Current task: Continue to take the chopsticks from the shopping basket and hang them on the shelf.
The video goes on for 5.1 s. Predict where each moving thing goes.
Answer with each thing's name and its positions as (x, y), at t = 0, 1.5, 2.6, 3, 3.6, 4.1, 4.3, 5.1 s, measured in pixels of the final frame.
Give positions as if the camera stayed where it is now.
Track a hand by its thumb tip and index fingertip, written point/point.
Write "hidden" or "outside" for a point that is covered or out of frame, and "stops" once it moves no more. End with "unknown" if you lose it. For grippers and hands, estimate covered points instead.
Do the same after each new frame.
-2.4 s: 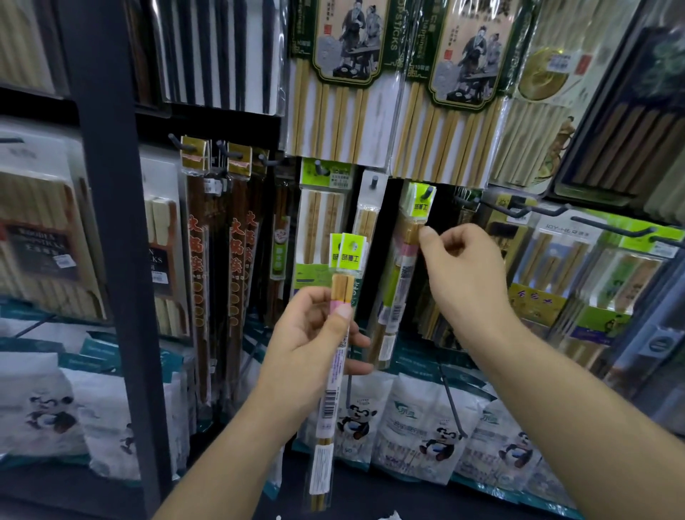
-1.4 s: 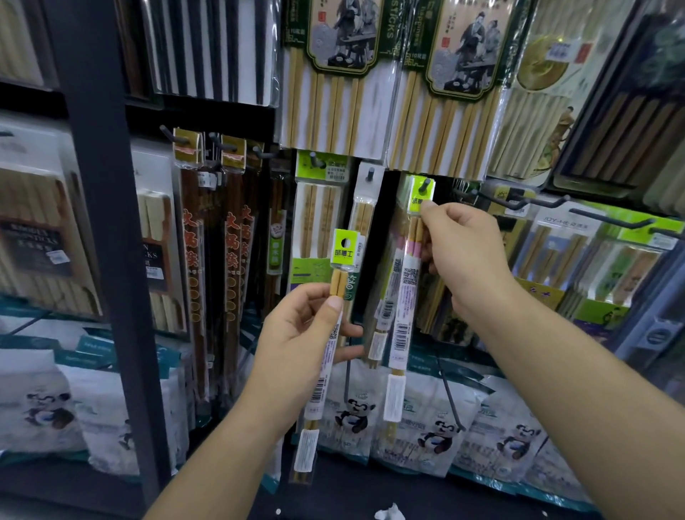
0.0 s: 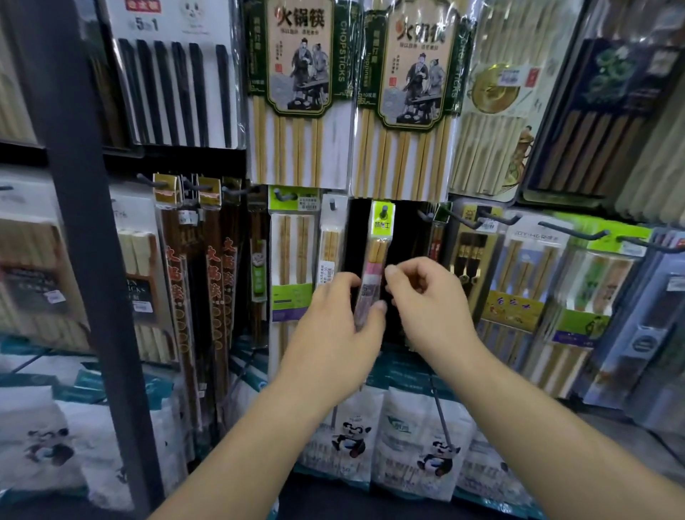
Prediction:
lime-tag chopstick pack: (369, 292) (376, 279) hidden hidden hidden hidden hidden hidden
left hand: (382, 297)/(370, 280) (410, 321)/(373, 279) outside outside outside outside outside outside
right hand: (390, 265)/(385, 277) (401, 340)/(396, 307) outside outside outside outside outside outside

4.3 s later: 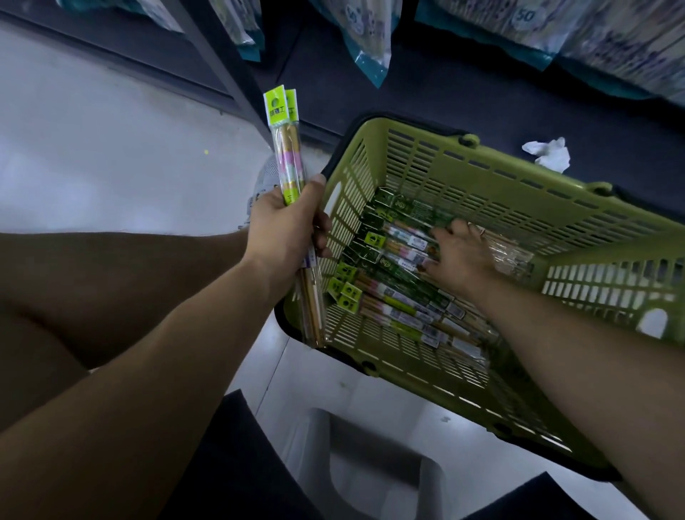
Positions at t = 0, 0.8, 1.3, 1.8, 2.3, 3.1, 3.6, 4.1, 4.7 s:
bunch of chopstick packs: (299, 217) (332, 239) (316, 233) (286, 250) (288, 250) (287, 251) (287, 250) (289, 250) (295, 251)
small bunch of chopstick packs: (444, 249) (438, 235) hidden hidden hidden hidden hidden hidden hidden
small bunch of chopstick packs: hidden (416, 331) (416, 331) (404, 312) (405, 310) (408, 302) (407, 302) (407, 299) (438, 255)
left hand: (321, 177)/(318, 199) (361, 195)/(346, 213) (333, 196)/(328, 203) (306, 223)/(308, 226) (308, 221)/(303, 225) (308, 220)/(309, 226) (308, 219)/(311, 223) (310, 219)/(306, 224) (315, 217)/(316, 222)
right hand: (426, 262)/(437, 232) (422, 240)/(439, 244) (389, 221)/(396, 240) (404, 306)/(413, 265) (384, 326)/(397, 277) (395, 313)/(405, 269) (398, 322)/(407, 259) (412, 313)/(411, 269) (422, 259)/(429, 253)

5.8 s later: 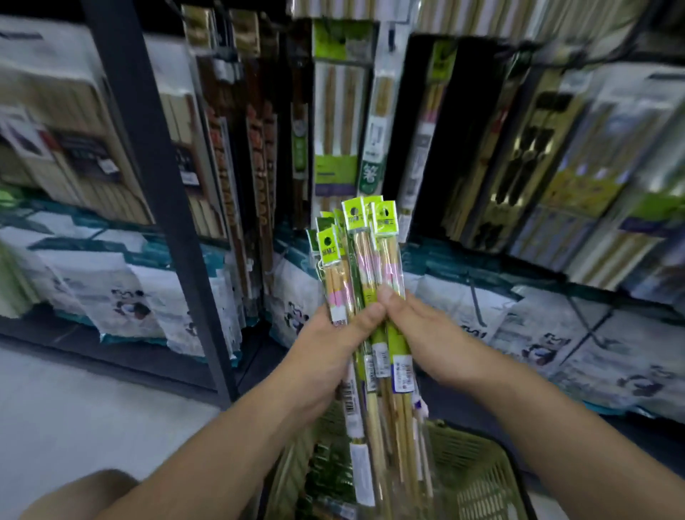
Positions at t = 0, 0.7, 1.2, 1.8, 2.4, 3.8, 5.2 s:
bunch of chopstick packs: (369, 348) (369, 276) (359, 267) (356, 257) (355, 252) (344, 249) (362, 226)
lime-tag chopstick pack: (398, 338) (399, 274) (420, 252) (449, 189) (444, 192) (413, 153) hidden
lime-tag chopstick pack: hidden hidden (391, 274) (385, 267) (383, 264) (435, 204) (426, 126)
lime-tag chopstick pack: hidden hidden hidden hidden hidden (362, 235) (389, 203)
left hand: (387, 306)/(389, 296) (399, 282)/(391, 248) (394, 266)/(377, 235) (385, 253)/(365, 230) (382, 250)/(365, 223) (373, 238)/(358, 217) (409, 188)/(386, 164)
right hand: (382, 286)/(364, 292) (380, 205)/(372, 208) (402, 166)/(402, 166) (461, 65)/(432, 86) (455, 76)/(436, 111) (462, 59)/(459, 100) (397, 115)/(409, 119)

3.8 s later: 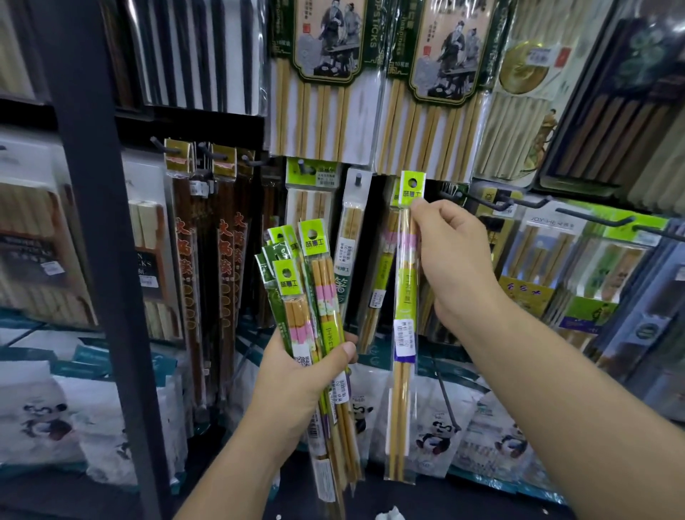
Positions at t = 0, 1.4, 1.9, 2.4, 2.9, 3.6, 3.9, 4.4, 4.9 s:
bunch of chopstick packs: (316, 362) (336, 345) (345, 336) (320, 331) (317, 334) (325, 333) (323, 336) (320, 336) (328, 336)
lime-tag chopstick pack: (405, 322) (392, 253) hidden hidden hidden hidden hidden hidden hidden
lime-tag chopstick pack: (334, 348) (364, 326) (374, 325) (424, 309) (418, 303) (383, 267) (383, 267) (383, 267) hidden
lime-tag chopstick pack: hidden hidden hidden (349, 325) (344, 324) (361, 323) (395, 296) (403, 313) (390, 265)
dark green chopstick pack: hidden hidden hidden hidden hidden (348, 333) (345, 338) (345, 338) (354, 347)
left hand: (346, 351)/(329, 327) (381, 311)/(356, 280) (395, 317)/(356, 273) (353, 300)/(333, 279) (349, 298)/(330, 279) (367, 320)/(348, 293) (363, 309)/(342, 297) (361, 310)/(340, 295) (375, 322)/(358, 294)
right hand: (418, 199)/(419, 234) (366, 243)/(376, 245) (371, 247)/(380, 252) (411, 209)/(401, 214) (420, 201)/(404, 220) (394, 216)/(382, 238) (412, 197)/(398, 214) (412, 207)/(400, 230) (371, 238)/(372, 258)

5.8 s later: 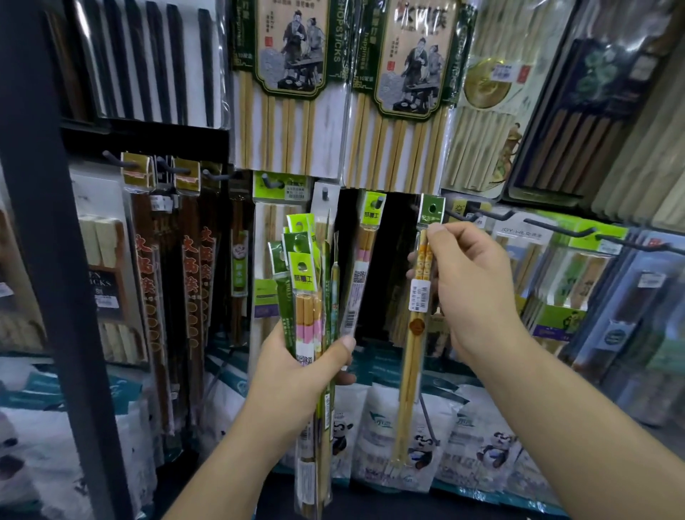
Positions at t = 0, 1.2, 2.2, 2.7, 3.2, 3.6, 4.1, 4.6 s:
dark green chopstick pack: (416, 327) (423, 314) (423, 315) (394, 283) (394, 283) (394, 283) (394, 283) hidden
dark green chopstick pack: hidden hidden hidden (336, 350) (354, 350) (403, 319) (403, 315) (395, 291)
dark green chopstick pack: hidden hidden hidden hidden (333, 351) (325, 346) (340, 342) (351, 341)
left hand: (350, 340)/(335, 331) (356, 341)/(341, 341) (356, 341)/(344, 338) (353, 338)/(337, 332) (357, 331)/(351, 317) (337, 337)/(339, 336) (344, 340)/(342, 339) (358, 342)/(349, 337)
right hand: (432, 226)/(420, 244) (437, 211)/(427, 236) (425, 217)/(415, 243) (407, 241)/(405, 255) (358, 254)/(354, 268) (432, 215)/(424, 245) (432, 215)/(431, 245) (411, 237)/(414, 264)

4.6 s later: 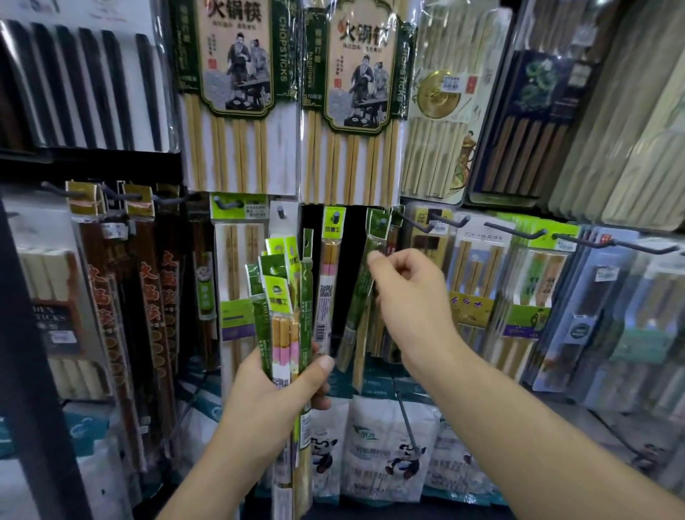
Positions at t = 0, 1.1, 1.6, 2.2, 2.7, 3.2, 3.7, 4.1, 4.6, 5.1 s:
bunch of chopstick packs: (286, 386) (283, 384) (286, 386) (285, 386) (256, 381) (259, 384) (264, 383) (258, 385) stops
dark green chopstick pack: (306, 365) (373, 340) (371, 317) (345, 322) stops
lime-tag chopstick pack: hidden hidden (299, 397) (305, 399) (324, 334) (324, 340) (318, 333) (313, 327) hidden hidden
lime-tag chopstick pack: hidden hidden hidden hidden hidden (275, 377) (309, 360) (324, 349) (312, 313) (312, 313)
left hand: (325, 360)/(317, 355) (321, 362)/(320, 366) (325, 362)/(321, 366) (332, 365)/(317, 372) (290, 328)/(295, 351) (290, 336)/(294, 351) (303, 337)/(305, 341) (288, 345)/(301, 330) (285, 340)/(276, 326) (289, 334)/(301, 328)
right hand: (372, 250)/(377, 276) (391, 222)/(391, 252) (387, 233)/(384, 259) (296, 292)/(305, 292) (352, 214)/(336, 232) (347, 230)/(341, 248) (328, 246)/(319, 278) (345, 226)/(333, 269) (344, 246)/(350, 260) (285, 271)/(293, 304)

